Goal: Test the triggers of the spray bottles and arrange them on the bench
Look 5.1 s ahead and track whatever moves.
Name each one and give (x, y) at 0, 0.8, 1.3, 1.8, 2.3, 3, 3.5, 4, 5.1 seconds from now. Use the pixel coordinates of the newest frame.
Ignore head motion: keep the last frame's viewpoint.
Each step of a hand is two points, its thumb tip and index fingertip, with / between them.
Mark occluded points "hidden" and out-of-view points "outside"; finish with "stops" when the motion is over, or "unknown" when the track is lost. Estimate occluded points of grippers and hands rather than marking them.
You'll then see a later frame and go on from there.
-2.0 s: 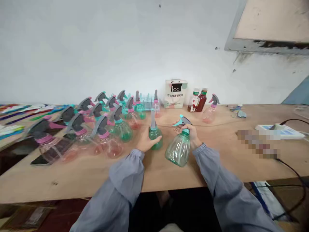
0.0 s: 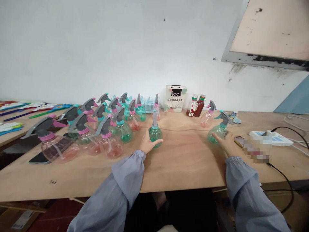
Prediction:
pink spray bottle: (156, 107) (156, 107) (156, 107) (157, 107) (176, 125) (172, 149) (171, 153) (170, 154) (198, 140)

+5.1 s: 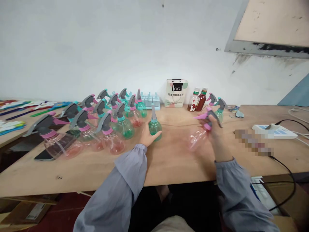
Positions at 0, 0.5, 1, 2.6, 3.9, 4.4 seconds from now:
green spray bottle: (155, 126) (154, 126) (155, 126) (172, 140) (172, 146) (174, 143)
pink spray bottle: (201, 134) (230, 130) hidden (229, 126) stops
pink spray bottle: (113, 138) (113, 138) (113, 138) hidden (154, 125) (154, 125)
right hand: (207, 115)/(205, 114) (232, 120)/(235, 119) unknown

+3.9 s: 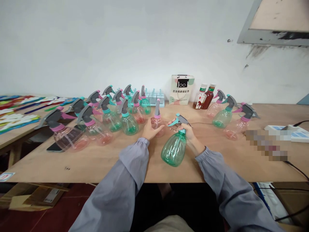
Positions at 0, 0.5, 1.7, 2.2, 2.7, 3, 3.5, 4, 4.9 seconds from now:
green spray bottle: (175, 145) (177, 142) (197, 121) (197, 114) (201, 107) stops
pink spray bottle: (157, 122) (157, 122) (158, 122) (158, 122) (158, 122) (159, 122) (167, 125) (177, 129) (180, 137)
green spray bottle: (128, 121) (128, 121) (128, 121) (128, 121) (128, 121) (128, 121) (128, 121) (128, 121) (154, 125)
left hand: (163, 126)/(155, 118) (163, 126)/(155, 117) (163, 126)/(155, 118) (164, 127)/(156, 118) (164, 128)/(156, 118) (165, 128)/(157, 119) (172, 137)/(163, 120) (167, 129)/(159, 116) (159, 124)/(152, 117)
right hand: (178, 129)/(170, 123) (181, 127)/(176, 120) (201, 107)/(199, 101) (190, 120)/(202, 114) (195, 110)/(207, 111) (195, 110)/(209, 111) (180, 114)/(177, 110) (171, 122)/(170, 115) (179, 120)/(174, 117)

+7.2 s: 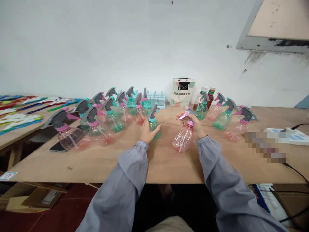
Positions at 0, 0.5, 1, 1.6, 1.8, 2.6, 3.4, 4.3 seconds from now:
pink spray bottle: (184, 135) (208, 124) (211, 118) stops
green spray bottle: (154, 125) (155, 125) (155, 125) (155, 125) (160, 126) (169, 126) (172, 139) (176, 139)
pink spray bottle: (140, 111) (140, 111) (140, 111) (140, 111) (140, 111) (140, 111) (143, 115) (150, 125)
left hand: (159, 125)/(153, 117) (159, 125)/(153, 118) (159, 125)/(153, 118) (158, 125)/(154, 118) (161, 127)/(160, 118) (170, 135)/(165, 123) (150, 119)/(141, 112) (156, 128)/(148, 120)
right hand: (185, 113)/(183, 114) (210, 110)/(210, 111) (202, 118)/(213, 113) (206, 118)/(220, 112) (180, 120)/(183, 112) (165, 112)/(165, 109) (175, 122)/(170, 116) (180, 123)/(177, 116)

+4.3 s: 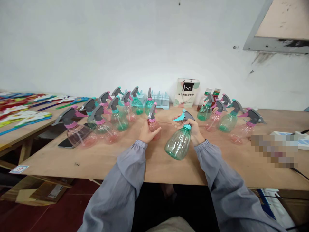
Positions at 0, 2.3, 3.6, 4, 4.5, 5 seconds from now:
green spray bottle: (180, 140) hidden (227, 129) stops
pink spray bottle: (154, 125) (153, 126) (177, 134) (179, 134) (176, 133) (180, 139)
green spray bottle with pink collar: (150, 104) (150, 104) (150, 104) (150, 113) (152, 131) (152, 132)
left hand: (160, 128)/(151, 120) (159, 128)/(152, 120) (157, 104)/(155, 99) (151, 113)/(150, 107) (156, 130)/(156, 124) (156, 131)/(156, 125)

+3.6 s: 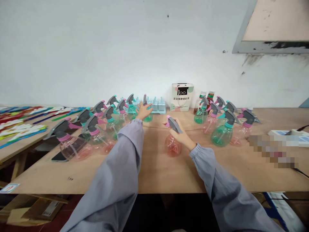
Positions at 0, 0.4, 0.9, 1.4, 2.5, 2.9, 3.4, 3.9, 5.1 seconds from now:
pink spray bottle: (173, 140) (175, 140) (171, 139) (175, 145) (177, 146) (176, 144) (175, 141) (177, 134) (188, 112)
green spray bottle with pink collar: (147, 111) (146, 120) (148, 138) stops
left hand: (153, 110)/(152, 105) (148, 119)/(147, 114) (152, 137)/(152, 131) stops
right hand: (169, 130)/(168, 122) (172, 128)/(170, 122) (170, 122)/(165, 110) (170, 113)/(163, 114) (173, 117)/(167, 118) (174, 118)/(168, 119) (173, 116)/(169, 117) (175, 113)/(173, 113) (183, 122)/(194, 115)

